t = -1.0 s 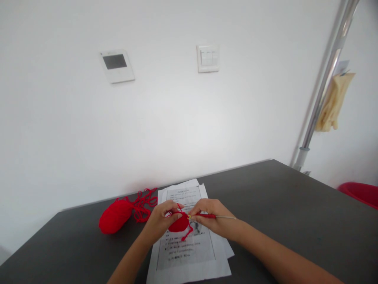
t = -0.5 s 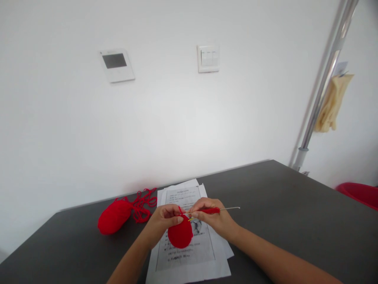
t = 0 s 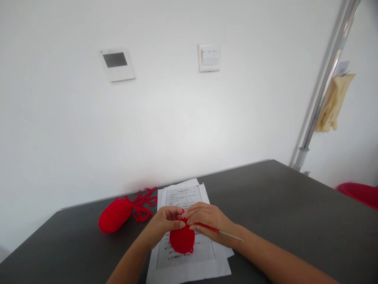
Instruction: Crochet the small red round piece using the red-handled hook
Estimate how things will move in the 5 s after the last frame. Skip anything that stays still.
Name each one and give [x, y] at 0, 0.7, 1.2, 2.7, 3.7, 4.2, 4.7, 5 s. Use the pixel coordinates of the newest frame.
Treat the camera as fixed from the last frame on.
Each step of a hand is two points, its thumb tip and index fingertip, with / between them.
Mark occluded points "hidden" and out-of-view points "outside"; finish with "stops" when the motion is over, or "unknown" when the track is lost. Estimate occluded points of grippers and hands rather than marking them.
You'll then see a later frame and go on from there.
small round red crochet piece: [182, 237] [183, 232] [184, 228] [174, 231] [163, 228] stops
red-handled crochet hook: [213, 229] [212, 218] [211, 222] [206, 230] [207, 234] [207, 235] [207, 234] [207, 229]
left hand: [186, 226]/[187, 219] [191, 218]/[190, 200] [192, 214]/[188, 198] [185, 221]/[188, 205] [174, 220]/[179, 205] unknown
right hand: [191, 230]/[186, 228] [192, 219]/[191, 220] [195, 215]/[191, 217] [190, 228]/[184, 224] [191, 230]/[186, 227] [190, 234]/[184, 229] [190, 235]/[184, 231] [191, 229]/[187, 227]

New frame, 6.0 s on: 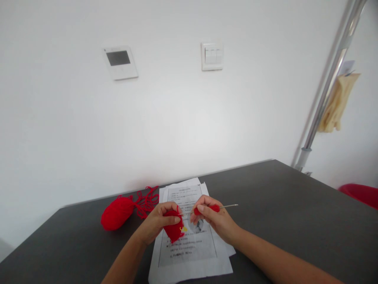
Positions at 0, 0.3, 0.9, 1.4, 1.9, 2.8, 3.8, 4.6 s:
small round red crochet piece: [173, 226] [176, 226] [184, 227] [184, 224] [185, 227] [186, 231] [186, 229] [191, 224]
red-handled crochet hook: [211, 208] [212, 211] [213, 222] [212, 209] [212, 207] [215, 204] [215, 214] [214, 229]
left hand: [182, 221]/[179, 216] [185, 217]/[182, 212] [192, 218]/[192, 201] [187, 212]/[187, 205] [188, 212]/[187, 202] [189, 216]/[189, 202] [189, 213]/[189, 199] [191, 210]/[189, 197]
right hand: [198, 206]/[197, 212] [195, 209]/[195, 210] [195, 220]/[191, 217] [195, 209]/[193, 209] [195, 210]/[194, 209] [200, 207]/[199, 210] [197, 215]/[197, 219] [195, 221]/[190, 219]

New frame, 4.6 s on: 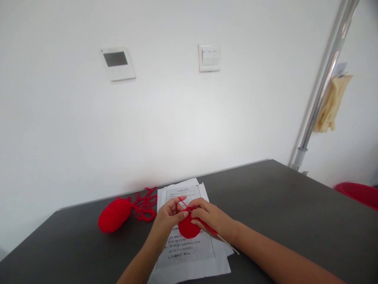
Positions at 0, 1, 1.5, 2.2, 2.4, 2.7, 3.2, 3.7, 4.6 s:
small round red crochet piece: [189, 225] [183, 220] [179, 220] [181, 237] [180, 232] [179, 230] [180, 233] [180, 234] [187, 225]
red-handled crochet hook: [212, 230] [207, 224] [206, 217] [210, 217] [210, 217] [210, 209] [211, 217] [213, 225] [201, 240]
left hand: [190, 211]/[187, 197] [181, 210]/[182, 195] [178, 211]/[182, 200] [184, 226]/[186, 213] [183, 220]/[186, 208] [179, 205]/[181, 210] [188, 218]/[189, 196] [187, 221]/[187, 194] [191, 208]/[182, 191]
right hand: [194, 222]/[188, 220] [192, 220]/[189, 219] [192, 217]/[191, 218] [192, 222]/[190, 222] [191, 220]/[188, 220] [193, 213]/[193, 213] [193, 219]/[191, 219] [194, 225]/[192, 222] [190, 221]/[185, 217]

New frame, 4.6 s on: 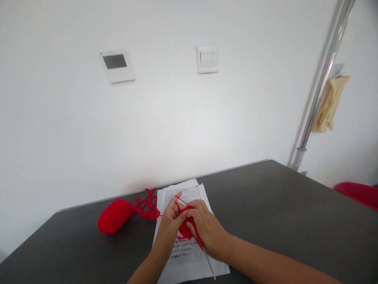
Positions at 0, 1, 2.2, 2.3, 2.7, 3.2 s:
small round red crochet piece: [186, 226] [173, 232] [162, 230] [162, 230] [167, 231] [175, 237]
red-handled crochet hook: [200, 241] [206, 233] [209, 223] [208, 219] [207, 216] [211, 234]
left hand: [190, 209]/[181, 192] [184, 219]/[187, 197] [172, 224]/[180, 208] [173, 223]/[179, 208] [177, 224]/[181, 210] [186, 226]/[189, 206]
right hand: [189, 222]/[184, 218] [188, 229]/[181, 223] [190, 224]/[185, 224] [190, 222]/[185, 223] [189, 220]/[187, 220] [190, 231]/[185, 229]

